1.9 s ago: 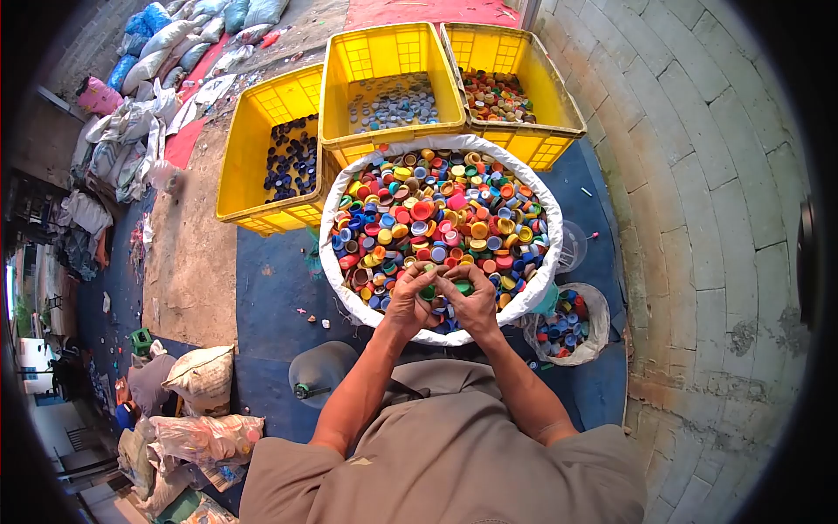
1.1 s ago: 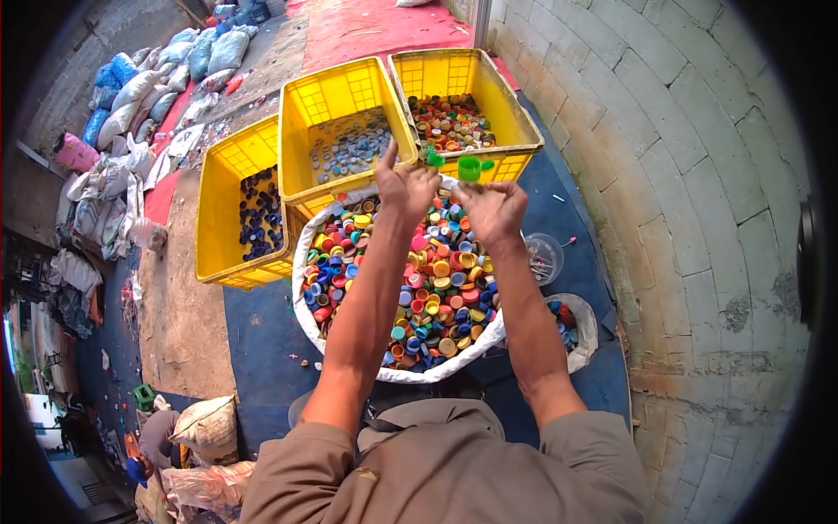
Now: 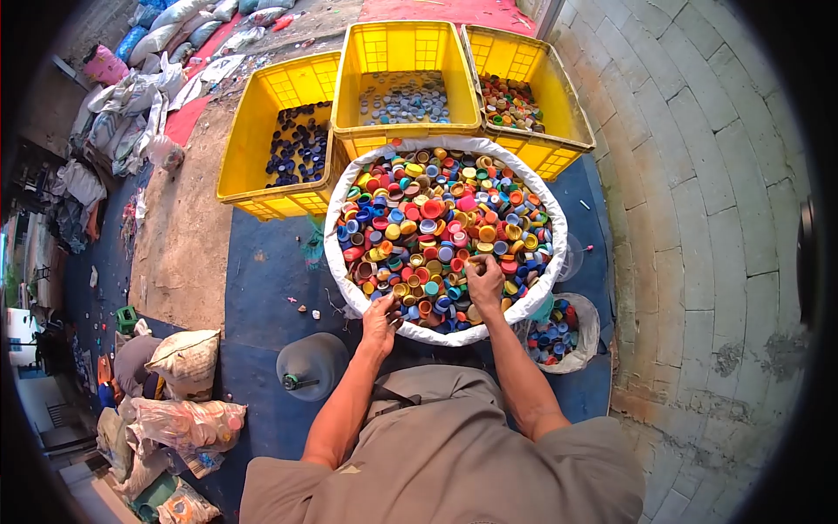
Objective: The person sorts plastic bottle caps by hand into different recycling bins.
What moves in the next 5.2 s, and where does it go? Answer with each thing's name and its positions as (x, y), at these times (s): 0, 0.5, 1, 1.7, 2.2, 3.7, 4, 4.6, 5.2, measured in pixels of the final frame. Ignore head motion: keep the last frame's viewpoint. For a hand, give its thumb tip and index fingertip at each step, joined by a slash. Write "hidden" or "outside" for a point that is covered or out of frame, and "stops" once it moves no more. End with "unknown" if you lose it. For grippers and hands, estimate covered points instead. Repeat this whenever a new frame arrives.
red bottle caps: hidden hidden hidden (489, 302) hidden (510, 320) (507, 312) (503, 297) (499, 282)
left hand: (390, 295)/(393, 297) (383, 305)/(387, 306) (396, 304)/(396, 305) (432, 281)/(413, 265) (441, 265)/(436, 261) (459, 270)/(460, 251) (452, 260)/(450, 257) (399, 291)/(402, 293) (426, 258)/(415, 254)
right hand: (467, 263)/(474, 261) (455, 236)/(462, 207) (457, 231)/(460, 210) (499, 293)/(491, 288) (461, 299)/(467, 287) (526, 294)/(504, 290) (499, 293)/(497, 289) (480, 275)/(487, 263) (505, 277)/(504, 273)

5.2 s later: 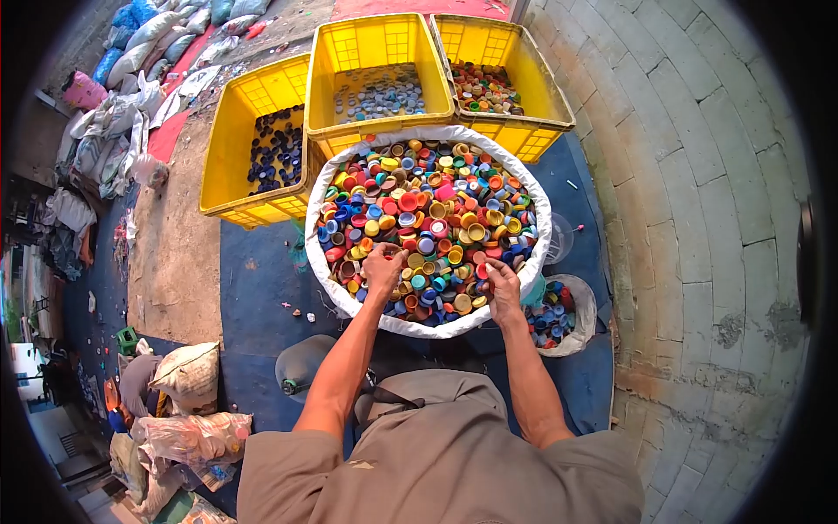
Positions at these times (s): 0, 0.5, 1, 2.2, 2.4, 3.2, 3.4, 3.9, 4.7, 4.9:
red bottle caps: (482, 270) (478, 310) (470, 284) (531, 78) hidden hidden hidden hidden hidden hidden
red bottle caps: hidden hidden (406, 263) (519, 31) hidden hidden hidden hidden hidden hidden
light blue bottle caps: hidden hidden hidden hidden hidden (425, 245) (425, 245) (442, 247) (468, 314) (472, 314)
left hand: (406, 251)/(395, 249) (410, 244)/(400, 243) (405, 250)/(410, 243) (425, 59)/(441, 82) (369, 158)/(386, 154) (370, 315)/(373, 315) (367, 317)/(370, 318) (375, 304)/(376, 304) (407, 222)/(401, 204) (409, 219)/(403, 206)
right hand: (488, 264)/(486, 260) (477, 291)/(474, 286) (479, 285)/(470, 267) (551, 132)/(551, 124) (517, 213)/(523, 200) (427, 258)/(439, 237) (423, 256)/(438, 233) (442, 249)/(449, 237) (474, 302)/(469, 299) (477, 300)/(474, 299)

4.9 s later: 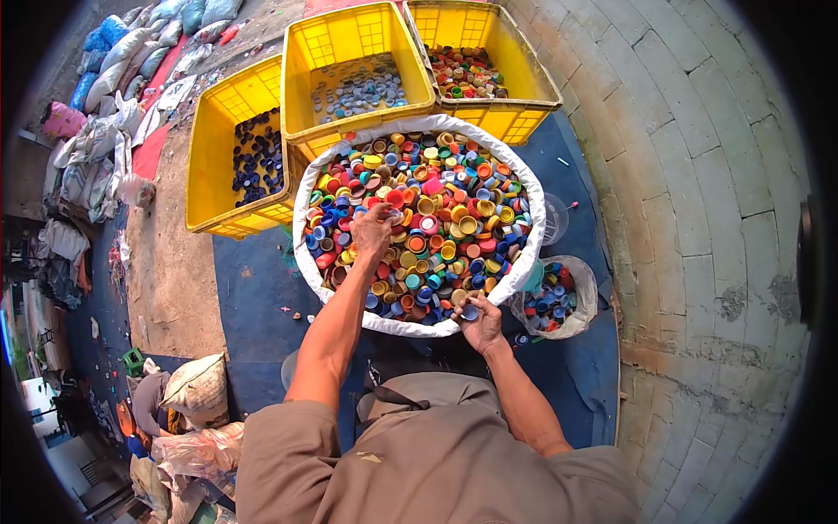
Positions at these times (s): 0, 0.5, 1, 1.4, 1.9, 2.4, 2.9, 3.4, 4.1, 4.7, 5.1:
light blue bottle caps: (470, 312) (451, 284) (431, 257) (416, 236) (429, 298) (422, 301) (377, 156) hidden hidden hidden hidden
light blue bottle caps: (394, 216) (350, 250) (344, 329) (349, 323) (356, 314) (363, 305) (338, 159) hidden hidden hidden hidden
red-orange bottle caps: hidden hidden hidden hidden hidden hidden hidden hidden hidden (387, 274) (456, 301)
left hand: (397, 218)/(390, 205) (337, 247)/(344, 239) (338, 306)/(338, 307) (365, 312)/(353, 298) (372, 308)/(361, 289) (368, 294)/(366, 284) (302, 158)/(339, 152) (301, 250)/(317, 255) (360, 315)/(361, 315) (366, 313)/(363, 310) (409, 264)/(397, 247)
right hand: (474, 298)/(470, 296) (425, 254)/(429, 243) (420, 233)/(414, 220) (419, 236)/(423, 222) (429, 295)/(431, 286) (435, 297)/(418, 283) (414, 173)/(399, 161) (443, 260)/(440, 243) (390, 280)/(379, 258) (387, 283)/(384, 259) (459, 289)/(456, 287)

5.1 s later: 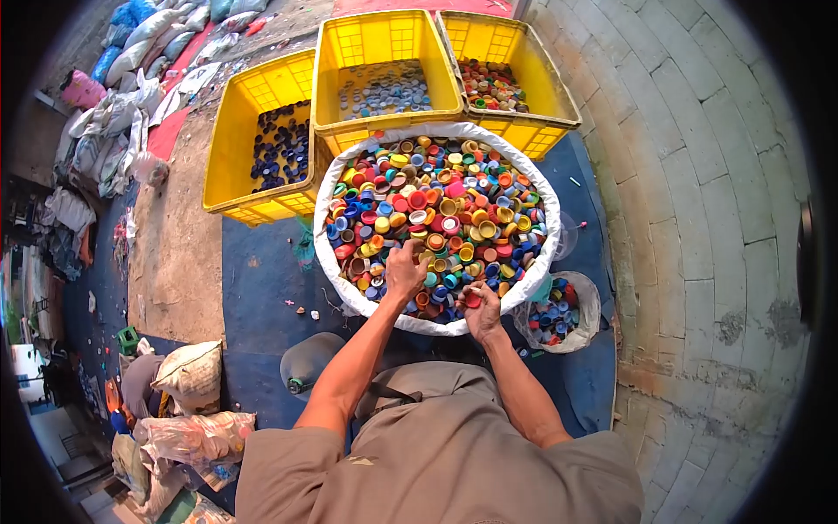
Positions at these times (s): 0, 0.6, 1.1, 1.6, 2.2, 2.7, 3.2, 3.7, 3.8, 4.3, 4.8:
red-orange bottle caps: (473, 300) (488, 314) hidden hidden hidden (458, 307) (465, 306) hidden hidden hidden hidden
orange bottle caps: hidden hidden hidden hidden hidden hidden (378, 245) (385, 304) (387, 306) (410, 300) (409, 297)
left hand: (429, 260)/(419, 243) (438, 239)/(435, 232) (408, 238)/(407, 237) (359, 275)/(359, 276) (376, 271)/(358, 258) (384, 251)/(372, 226) (379, 245)/(379, 239) (379, 278)/(387, 284) (381, 282)/(389, 287) (405, 273)/(418, 273) (408, 280)/(419, 278)
right hand: (476, 288)/(473, 286) (490, 302)/(488, 300) (462, 280)/(466, 279) (424, 292)/(421, 271) (417, 280)/(422, 263) (456, 292)/(448, 284) (468, 295)/(461, 286) (455, 253)/(463, 246) (455, 251)/(462, 243) (427, 287)/(429, 280) (450, 293)/(443, 274)

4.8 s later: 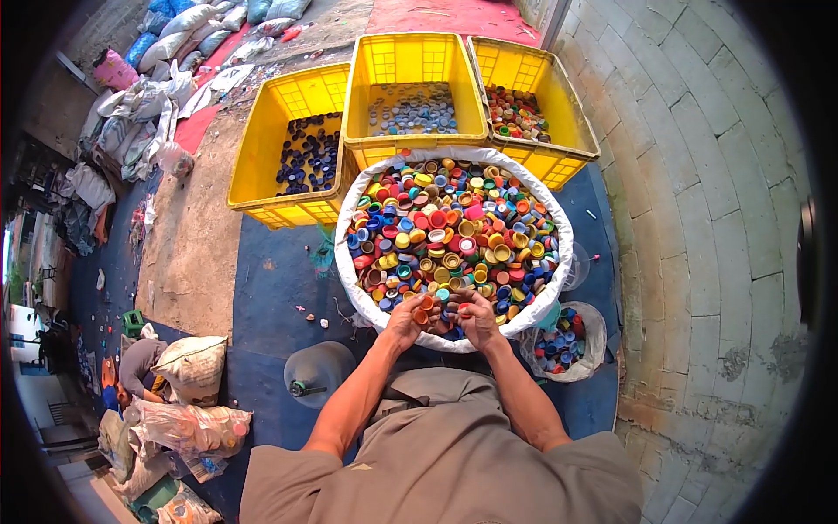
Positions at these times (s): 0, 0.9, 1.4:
orange bottle caps: (422, 310) (535, 100) hidden
left hand: (422, 294)/(433, 293) (486, 106)/(506, 122) (390, 264)/(402, 267)
right hand: (461, 310)/(457, 292) (590, 186)/(577, 162) (493, 300)/(495, 288)

